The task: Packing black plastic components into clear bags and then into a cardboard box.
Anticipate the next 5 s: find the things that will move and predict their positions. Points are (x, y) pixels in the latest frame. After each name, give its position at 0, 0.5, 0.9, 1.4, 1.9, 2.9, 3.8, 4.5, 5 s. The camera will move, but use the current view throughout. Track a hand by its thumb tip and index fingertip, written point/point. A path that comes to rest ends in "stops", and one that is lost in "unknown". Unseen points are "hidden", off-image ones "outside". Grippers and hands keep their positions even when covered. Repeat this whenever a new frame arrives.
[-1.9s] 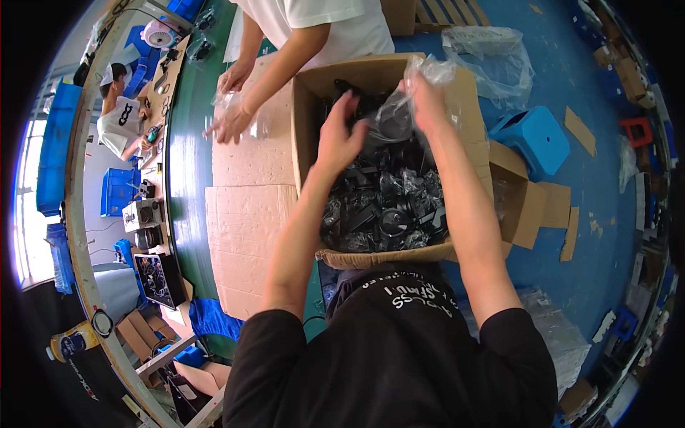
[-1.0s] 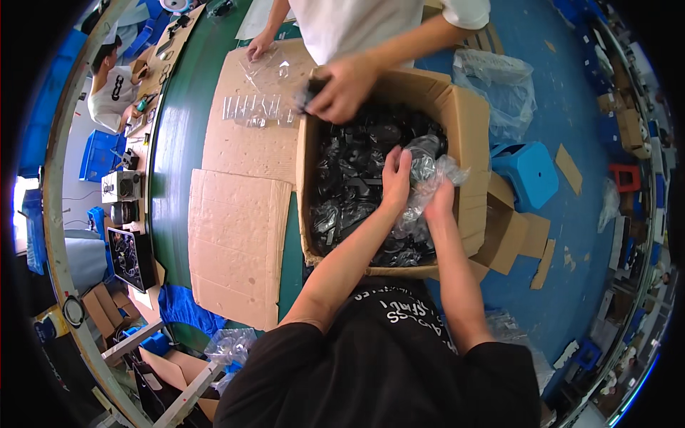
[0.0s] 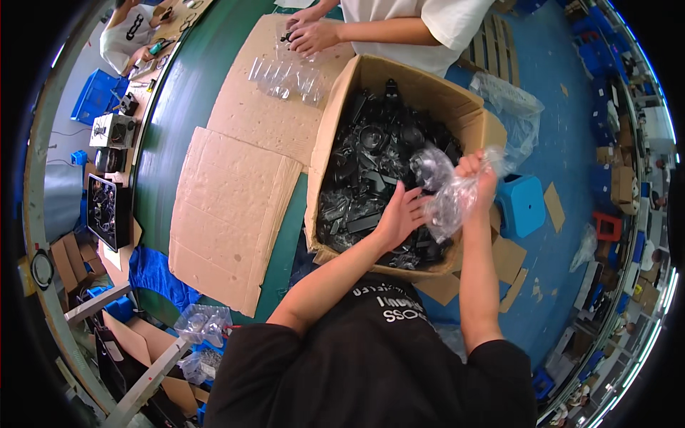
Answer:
bunch of clear plastic bags: (462, 190) (465, 227) (433, 216) (432, 158) (469, 172) (437, 178) (431, 214) (441, 191) (439, 192)
black plastic component in clear bag: hidden hidden hidden hidden hidden hidden (350, 140) (389, 135) (416, 171)
left hand: (407, 185)/(423, 186) (348, 148)/(339, 143) (357, 156)/(359, 145) (425, 136)/(422, 127) (382, 144)/(374, 136) (376, 136)/(378, 112) (350, 134)/(349, 129) (381, 126)/(377, 127) (440, 146)/(437, 147)
right hand: (486, 155)/(482, 159) (460, 221)/(454, 220) (422, 209)/(418, 203) (421, 151)/(413, 143) (469, 166)/(469, 151) (423, 166)/(417, 157) (420, 219)/(422, 213) (436, 175)/(430, 169) (450, 158)/(437, 151)

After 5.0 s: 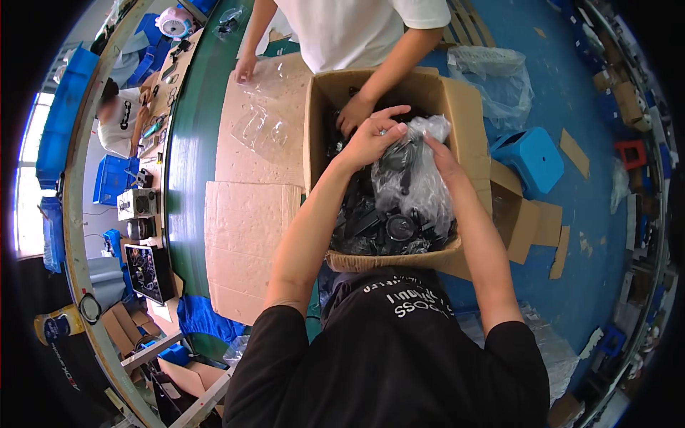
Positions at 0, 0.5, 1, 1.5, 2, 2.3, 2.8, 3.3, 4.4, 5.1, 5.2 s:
bunch of clear plastic bags: (426, 171) (435, 179) (470, 141) (428, 155) (426, 169) (436, 138) (443, 157) (459, 150) (430, 135) (440, 154) (459, 171)
black plastic component in clear bag: (396, 158) (406, 175) (425, 147) (396, 147) (390, 176) (406, 158) (405, 151) (415, 162) hidden hidden hidden
left hand: (407, 127)/(407, 130) (408, 131)/(409, 134) (384, 174)/(386, 182) (392, 147)/(385, 130) (415, 122)/(412, 119) (398, 121)/(404, 124) (389, 160)/(393, 144) (388, 158)/(395, 157) (424, 167)/(423, 145) (390, 148)/(383, 136) (374, 138)/(375, 132)
right hand: (425, 136)/(411, 134) (427, 157)/(421, 151) (457, 117)/(455, 106) (418, 130)/(410, 120) (409, 151)/(403, 134) (423, 131)/(423, 114) (432, 133)/(424, 126) (440, 118)/(427, 122) (424, 121)/(426, 118) (459, 114)/(456, 117) (480, 128)/(468, 133)

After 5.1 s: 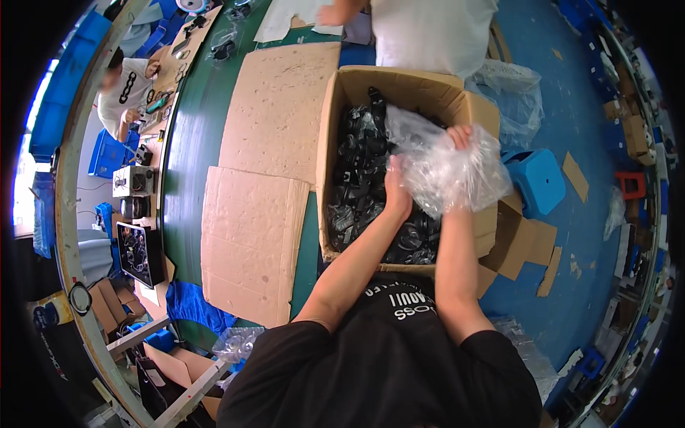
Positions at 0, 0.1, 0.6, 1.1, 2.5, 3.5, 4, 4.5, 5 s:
bunch of clear plastic bags: (455, 169) (471, 188) (492, 267) (468, 226) (502, 218) stops
bunch of clear plastic bags: hidden hidden hidden hidden (391, 162) (446, 196) (394, 179) (440, 147) (429, 152)
black plastic component in clear bag: hidden hidden hidden hidden hidden (376, 197) (381, 179) (402, 160) (417, 187)
left hand: (405, 156)/(399, 143) (390, 144)/(391, 137) (361, 127)/(357, 117) (350, 130)/(347, 121) (376, 157)/(378, 157) (371, 228)/(369, 211) (381, 159)/(387, 152) (368, 145)/(384, 143) (420, 197)/(420, 165)
right hand: (478, 132)/(476, 135) (498, 148)/(486, 152) (523, 260)/(522, 256) (470, 233)/(466, 241) (446, 212)/(451, 185) (437, 200)/(430, 181) (389, 190)/(386, 163) (440, 145)/(434, 147) (429, 147)/(427, 152)

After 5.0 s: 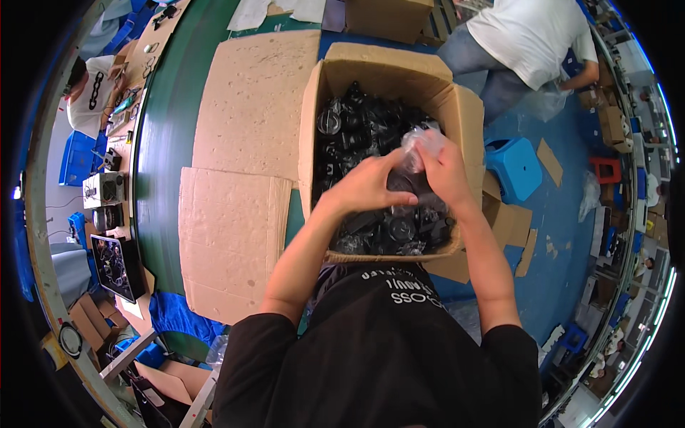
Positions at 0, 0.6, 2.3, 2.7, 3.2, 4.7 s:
bunch of clear plastic bags: (424, 148) (423, 114) (445, 223) (437, 165) (434, 212) (433, 192)
black plastic component in clear bag: (412, 184) (393, 159) hidden hidden hidden hidden
black plastic component in clear bag: hidden hidden (360, 136) (391, 148) hidden hidden
left hand: (415, 194)/(413, 160) (401, 172)/(401, 142) (352, 125)/(346, 129) (377, 143)/(382, 148) (374, 118)/(377, 111) (382, 139)/(383, 135)
right hand: (425, 143)/(421, 148) (426, 106)/(415, 110) (441, 206)/(438, 203) (426, 147)/(418, 141) (444, 218)/(440, 210) (431, 198)/(437, 167)

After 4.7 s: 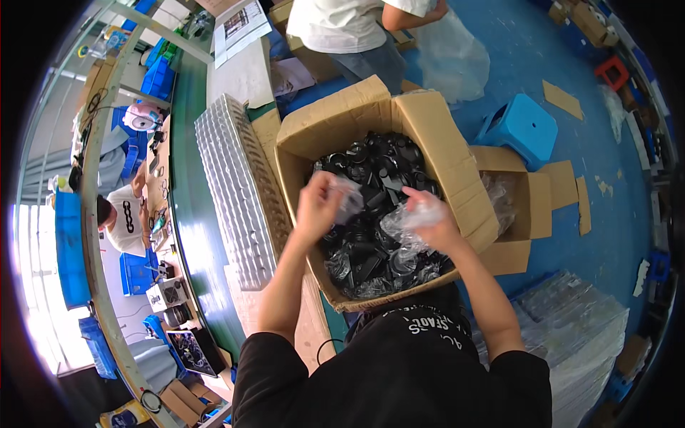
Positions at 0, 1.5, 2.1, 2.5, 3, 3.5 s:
bunch of clear plastic bags: (415, 219) (435, 226) (423, 225) (397, 242) (434, 258) (420, 257)
black plastic component in clear bag: hidden (359, 164) (331, 187) (379, 256) hidden hidden
left hand: (346, 194)/(344, 191) (354, 152)/(353, 151) (327, 196)/(330, 191) (380, 236)/(381, 236) (346, 155)/(341, 147) (348, 152)/(349, 145)
right hand: (416, 225)/(408, 194) (451, 237)/(445, 218) (433, 221)/(437, 206) (388, 235)/(379, 209) (440, 257)/(441, 247) (431, 260)/(434, 238)

